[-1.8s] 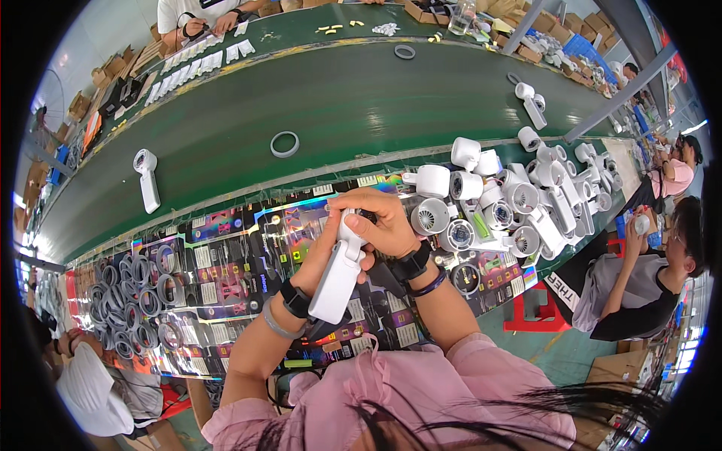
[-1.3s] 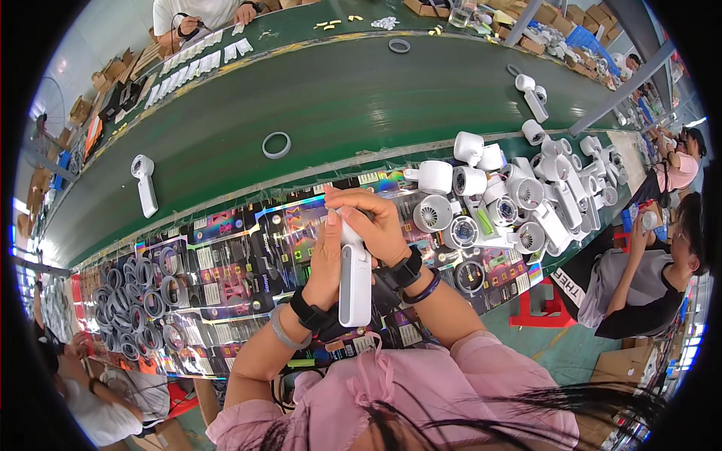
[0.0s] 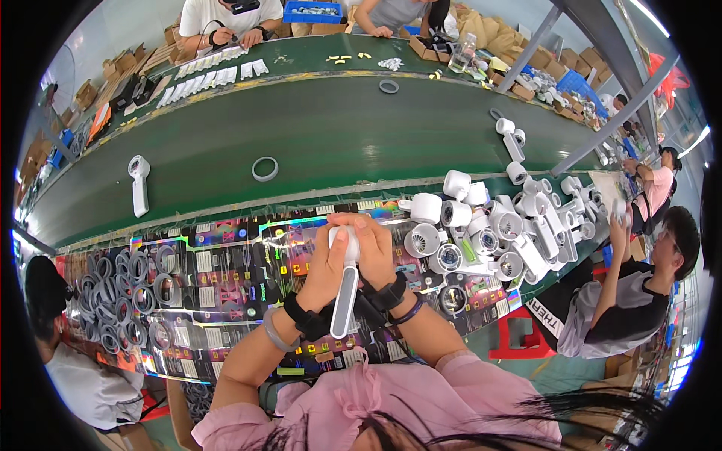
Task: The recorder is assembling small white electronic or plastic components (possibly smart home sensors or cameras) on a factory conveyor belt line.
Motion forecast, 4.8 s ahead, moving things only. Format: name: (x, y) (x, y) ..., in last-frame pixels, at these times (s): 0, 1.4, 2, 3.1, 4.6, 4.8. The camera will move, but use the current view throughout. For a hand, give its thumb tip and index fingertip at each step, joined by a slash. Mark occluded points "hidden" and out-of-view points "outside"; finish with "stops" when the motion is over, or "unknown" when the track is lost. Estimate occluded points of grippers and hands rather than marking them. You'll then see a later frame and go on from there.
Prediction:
white handheld fan: (344, 280) (328, 272) (392, 270) (310, 140) (356, 135) (356, 135)
left hand: (339, 233)/(345, 229) (330, 217)/(348, 243) (320, 223)/(333, 251) (293, 155)/(302, 154) (266, 221)/(260, 219) (341, 215)/(346, 225)
right hand: (358, 220)/(338, 221) (355, 253)/(338, 219) (344, 259)/(331, 220) (338, 234)/(345, 208) (336, 244)/(338, 217) (330, 242)/(331, 214)

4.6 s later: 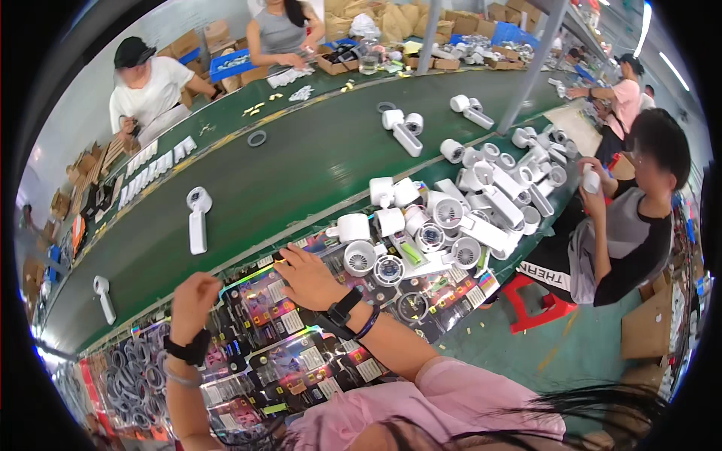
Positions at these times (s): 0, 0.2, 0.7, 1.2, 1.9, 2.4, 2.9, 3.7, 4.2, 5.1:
left hand: (215, 290)/(212, 289) (272, 264)/(280, 270) (261, 258)/(273, 257) stops
right hand: (285, 288)/(278, 264) (280, 288)/(271, 264) (283, 285)/(274, 261) (284, 285)/(275, 261) (283, 285)/(275, 261) (283, 285)/(273, 260) (283, 285)/(274, 261) (282, 285)/(274, 261) (283, 285)/(274, 259) (414, 273)/(408, 241)

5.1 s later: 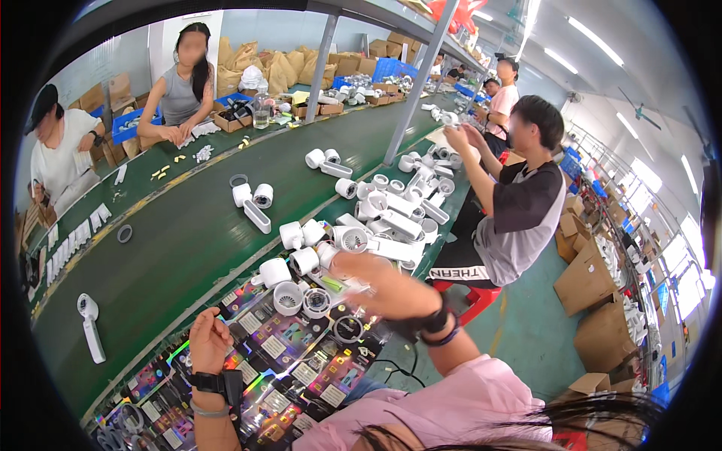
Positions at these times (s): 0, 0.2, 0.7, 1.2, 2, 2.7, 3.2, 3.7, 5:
white handheld fan: (252, 207) (252, 207) (252, 207) (252, 207) (252, 207) (230, 220) (190, 317) (226, 328) (242, 328)
left hand: (207, 310)/(217, 308) (212, 308)/(222, 307) (210, 308)/(220, 307) (211, 310)/(220, 308) (211, 310)/(221, 307) (216, 300)/(230, 300) (196, 300)/(201, 293) (226, 310)/(247, 310) (234, 318)/(261, 327)
right hand: (354, 294)/(342, 268) (428, 232)/(434, 210) (416, 244)/(423, 223) (394, 273)/(403, 242) (332, 320)/(319, 298) (243, 238)/(252, 229) (235, 335)/(223, 316) (246, 301)/(239, 275) (253, 301)/(232, 301)

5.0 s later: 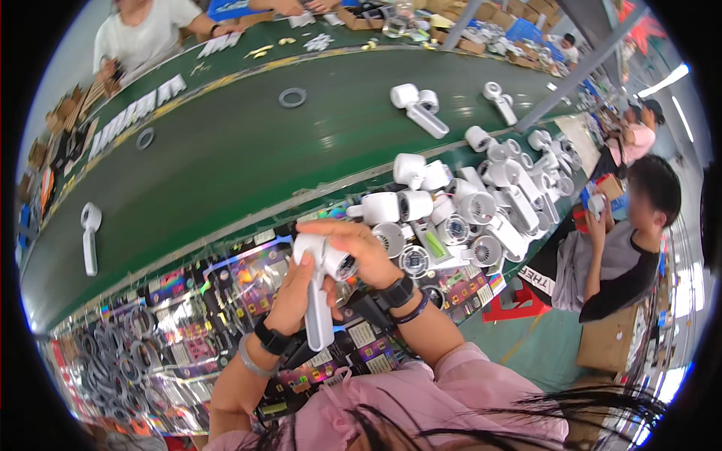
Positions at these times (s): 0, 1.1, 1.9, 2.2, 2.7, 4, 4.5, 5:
white handheld fan: (317, 290) (320, 295) (288, 280) (291, 282) (300, 290) (286, 291) (282, 291) (288, 292)
left hand: (300, 251)/(328, 268) (302, 252)/(333, 271) (270, 237)/(308, 251) (271, 237)/(311, 248) (272, 241)/(292, 233) (282, 238)/(290, 228) (280, 236)/(290, 227) (288, 237)/(291, 229)
right hand: (333, 241)/(304, 229) (317, 226)/(308, 235) (305, 266)/(302, 212) (310, 262)/(304, 213) (300, 272)/(300, 221) (306, 265)/(306, 223) (315, 266)/(298, 228) (313, 265)/(300, 228)

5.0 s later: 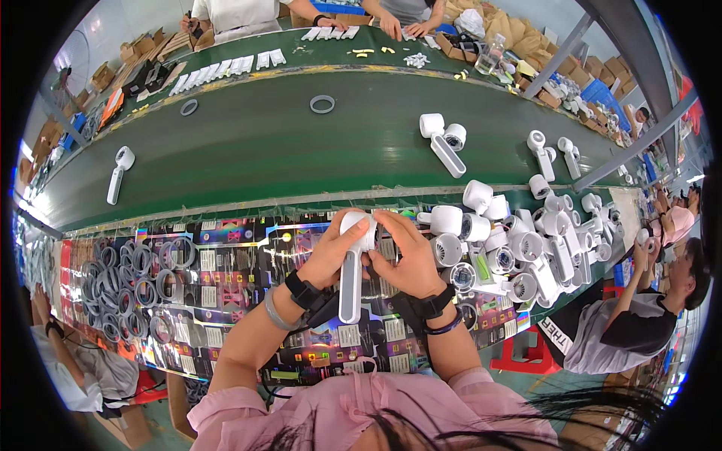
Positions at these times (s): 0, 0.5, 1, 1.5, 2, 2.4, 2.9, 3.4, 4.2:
white handheld fan: (353, 266) (355, 264) (347, 257) (353, 253) (342, 215) (284, 148) (202, 165) stops
gray plastic ring: (190, 107) (190, 107) (190, 107) (190, 107) (190, 107) (190, 107) (190, 107) (190, 107) (140, 104)
left hand: (365, 220)/(365, 216) (358, 216)/(365, 218) (334, 204)/(366, 216) (336, 205)/(362, 218) (314, 180)/(331, 187) (272, 128)/(279, 141) (234, 153)/(222, 150) (152, 124)/(142, 126) (164, 132)/(159, 131)
right hand: (377, 252)/(380, 215) (375, 250)/(377, 214) (346, 274)/(357, 220) (351, 272)/(360, 214) (365, 242)/(372, 216) (359, 250)/(363, 229) (358, 252)/(359, 231) (373, 255)/(370, 234) (377, 263)/(375, 248)

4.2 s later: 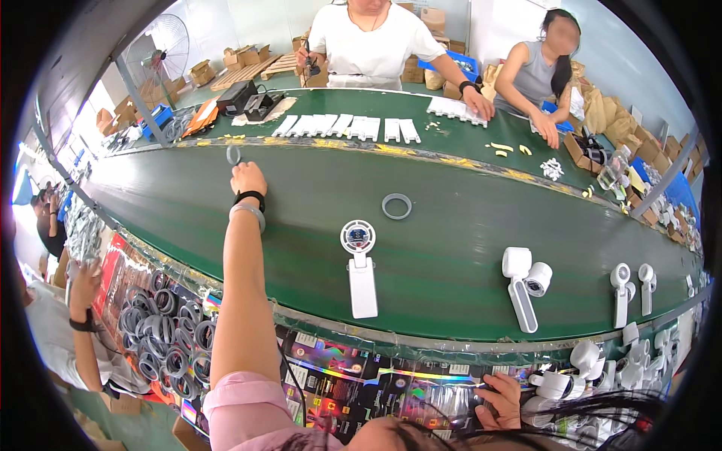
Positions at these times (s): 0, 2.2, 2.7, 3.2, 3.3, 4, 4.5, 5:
white handheld fan: (519, 289) (519, 289) (519, 289) (442, 259) (448, 261) (457, 375) (469, 388) (469, 394)
left hand: (259, 176)/(253, 171) (284, 329)/(280, 317) (487, 304)/(462, 253) (452, 264)/(436, 242) (452, 267)/(443, 254) (462, 393)/(456, 363) (474, 410)/(472, 366) (474, 420)/(476, 374)
right hand: (475, 410)/(479, 395) (481, 394)/(480, 383) (471, 394)/(472, 385) (472, 393)/(474, 385) (474, 392)/(477, 381) (471, 409)/(508, 366) (504, 402)/(516, 371) (515, 404)/(505, 372)

